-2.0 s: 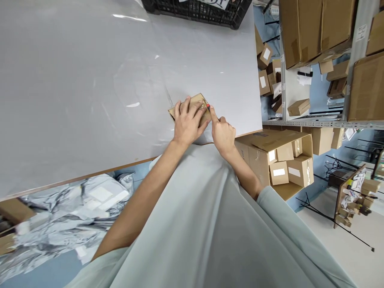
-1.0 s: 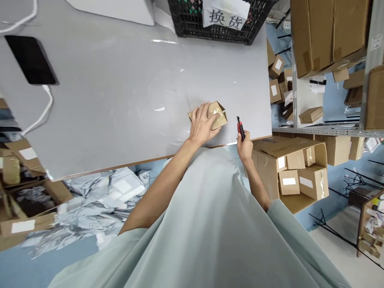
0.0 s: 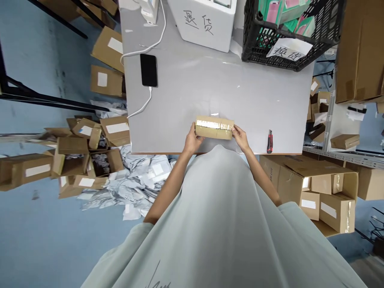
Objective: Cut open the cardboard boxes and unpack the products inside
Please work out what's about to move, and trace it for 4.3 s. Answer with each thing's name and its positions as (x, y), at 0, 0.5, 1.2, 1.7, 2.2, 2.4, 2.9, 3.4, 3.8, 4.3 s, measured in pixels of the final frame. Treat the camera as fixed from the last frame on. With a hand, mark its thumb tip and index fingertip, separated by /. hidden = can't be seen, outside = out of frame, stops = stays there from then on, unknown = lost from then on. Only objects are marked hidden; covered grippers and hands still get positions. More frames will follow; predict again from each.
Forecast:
left hand: (205, 137)/(198, 121) (195, 132)/(192, 132) (198, 139)/(197, 127) (203, 130)/(194, 113) (188, 126)/(184, 116) (188, 126)/(183, 117) (211, 126)/(212, 119) (204, 120)/(207, 119) (202, 128)/(209, 124) (201, 126)/(209, 123)
right hand: (232, 126)/(229, 124) (223, 129)/(226, 118) (229, 114)/(232, 110) (227, 124)/(234, 108) (237, 132)/(243, 124) (238, 132)/(244, 124) (225, 132)/(224, 128) (223, 127)/(222, 125) (224, 132)/(225, 128) (226, 135)/(224, 129)

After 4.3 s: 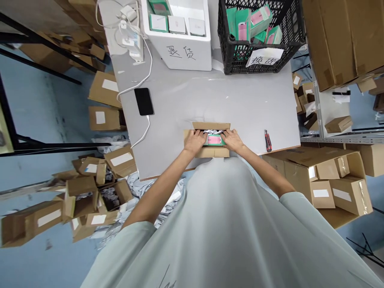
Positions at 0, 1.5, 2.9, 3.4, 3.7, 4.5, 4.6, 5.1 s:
small oblong cardboard box: (211, 139) (211, 139) (213, 134) (166, 145) (149, 155) stops
green and pink product box: (214, 140) (228, 134) (244, 133) (244, 133) (244, 133) (241, 131) (241, 131) (239, 134)
left hand: (201, 139)/(207, 135) (210, 138)/(217, 120) (191, 136)/(182, 130) (145, 156)/(141, 153) (131, 168)/(123, 165) (227, 143)/(226, 137) (235, 149)/(233, 144) (240, 151)/(235, 143)
right hand: (225, 143)/(222, 137) (240, 142)/(237, 128) (231, 135)/(232, 140) (184, 137)/(187, 143) (165, 144)/(168, 148) (241, 143)/(246, 131) (240, 144)/(246, 131) (245, 144)/(242, 140)

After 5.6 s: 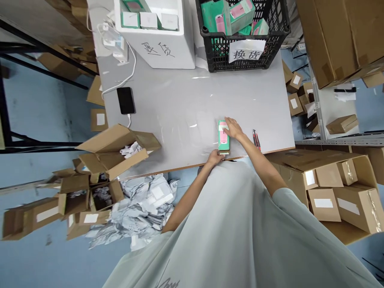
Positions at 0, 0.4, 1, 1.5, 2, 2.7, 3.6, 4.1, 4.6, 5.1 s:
green and pink product box: (223, 136) (227, 138) (228, 145) (228, 145) (225, 145) (195, 140) (186, 133) (179, 134) (181, 135) (184, 134)
left hand: (230, 155)/(225, 152) (226, 153)/(221, 148) (217, 145)/(215, 143) (216, 144)/(216, 144) (214, 140)/(212, 139) unknown
right hand: (224, 128)/(225, 118) (231, 131)/(232, 123) (241, 153)/(240, 140) (242, 150)/(239, 140) (233, 153)/(235, 145) (200, 154)/(205, 140) (185, 150)/(195, 132) (181, 149)/(186, 136) (180, 149)/(190, 131) (182, 144)/(188, 131)

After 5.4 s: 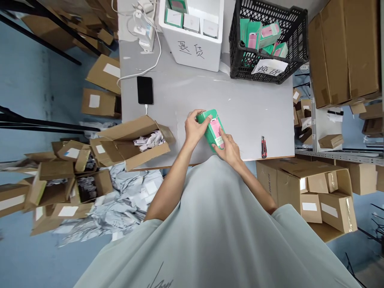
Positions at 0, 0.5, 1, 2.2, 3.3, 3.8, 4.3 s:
green and pink product box: (213, 130) (215, 134) (218, 134) (230, 122) (238, 114) (239, 116) (242, 113)
left hand: (209, 116)/(205, 112) (209, 114)/(210, 113) (215, 118)/(211, 114) (235, 100)/(231, 95) (245, 93)/(240, 86) (244, 90)/(240, 87) (240, 90)/(236, 90)
right hand: (213, 145)/(220, 127) (222, 145)/(216, 137) (222, 147)/(220, 136) (240, 128)/(237, 120) (254, 116)/(250, 112) (256, 120)/(253, 119) (264, 113)/(255, 114)

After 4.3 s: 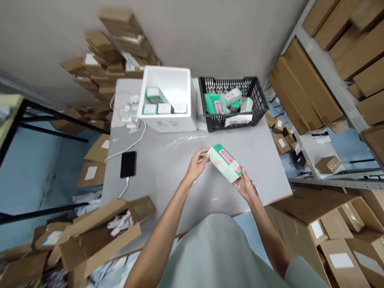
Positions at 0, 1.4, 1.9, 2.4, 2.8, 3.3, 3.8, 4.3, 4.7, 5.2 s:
small oblong cardboard box: (105, 234) (105, 236) (120, 225) outside hidden hidden hidden hidden hidden hidden
green and pink product box: (225, 163) (223, 87) (223, 87) (223, 87) (223, 87) (223, 87) (223, 87) hidden hidden hidden
left hand: (209, 156)/(209, 152) (103, 246)/(107, 236) (62, 275)/(77, 277) unknown
right hand: (241, 166)/(234, 168) (162, 202)/(169, 198) (115, 230)/(131, 224) outside outside/(92, 286) (196, 242)/(198, 236) outside outside outside outside

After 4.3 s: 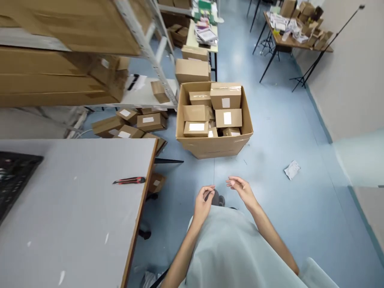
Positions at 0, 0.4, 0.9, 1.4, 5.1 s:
left hand: (213, 191)/(210, 194) (249, 145)/(246, 147) (266, 103)/(264, 104) (258, 88)/(258, 91) (290, 132)/(281, 137)
right hand: (230, 181)/(227, 180) (263, 136)/(261, 138) (290, 111)/(288, 115) (271, 73)/(269, 76) unknown

